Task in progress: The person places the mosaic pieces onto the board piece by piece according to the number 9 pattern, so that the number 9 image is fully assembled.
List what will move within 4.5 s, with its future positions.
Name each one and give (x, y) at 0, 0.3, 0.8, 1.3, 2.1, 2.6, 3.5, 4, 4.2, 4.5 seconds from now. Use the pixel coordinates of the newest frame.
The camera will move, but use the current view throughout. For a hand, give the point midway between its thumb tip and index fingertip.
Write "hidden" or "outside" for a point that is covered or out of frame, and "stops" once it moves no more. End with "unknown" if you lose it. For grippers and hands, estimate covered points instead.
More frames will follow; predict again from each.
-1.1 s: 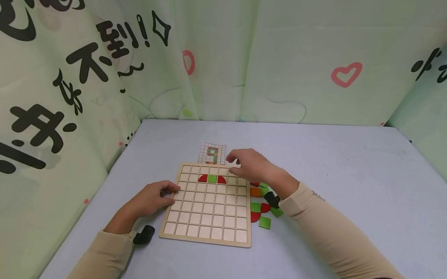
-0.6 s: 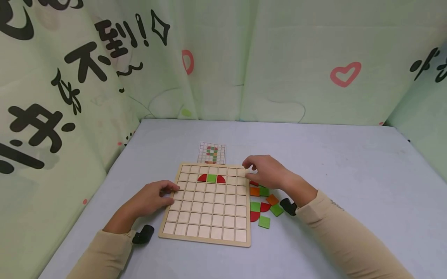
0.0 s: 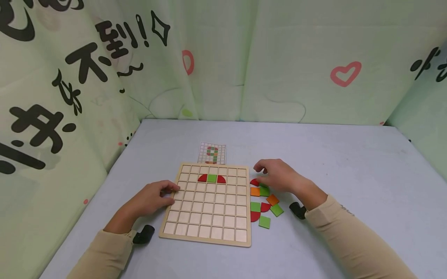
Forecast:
green square tile: (264, 184) (264, 184) (265, 182) (266, 182) (266, 181) (262, 178) (238, 181) (226, 181) (223, 181) (219, 182)
right hand: (262, 173) (265, 176) (267, 179) (270, 180) (272, 179) (269, 177) (246, 179) (233, 180) (230, 180) (226, 181)

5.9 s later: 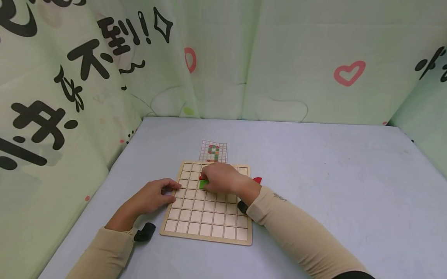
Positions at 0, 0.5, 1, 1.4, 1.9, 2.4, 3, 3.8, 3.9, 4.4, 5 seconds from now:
right hand: (211, 183) (210, 183) (210, 183) (210, 185) (210, 188) (210, 187) (212, 191) (213, 190) (215, 190) (236, 182) (260, 183)

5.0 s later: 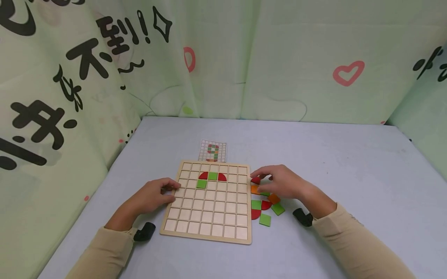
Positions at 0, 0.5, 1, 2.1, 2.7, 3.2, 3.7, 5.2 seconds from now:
green square tile: (265, 193) (265, 193) (265, 190) (266, 183) (248, 181) (233, 181) (227, 181) (223, 186)
right hand: (259, 182) (265, 185) (266, 185) (270, 182) (252, 179) (238, 178) (232, 179) (228, 185)

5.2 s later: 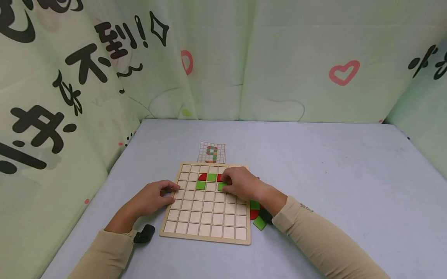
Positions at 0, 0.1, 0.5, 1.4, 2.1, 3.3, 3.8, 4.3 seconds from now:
right hand: (227, 185) (227, 185) (228, 185) (229, 186) (229, 186) (247, 170) (258, 174) (260, 176)

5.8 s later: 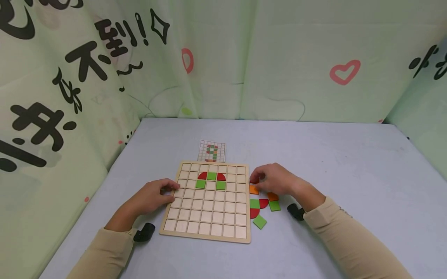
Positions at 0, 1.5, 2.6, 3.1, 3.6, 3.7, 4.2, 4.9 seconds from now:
orange square tile: (254, 190) (254, 188) (247, 184) (235, 187) (226, 190) (224, 190) (221, 191) (221, 194)
right hand: (258, 183) (258, 187) (250, 182) (240, 185) (230, 189) (228, 189) (225, 189) (225, 192)

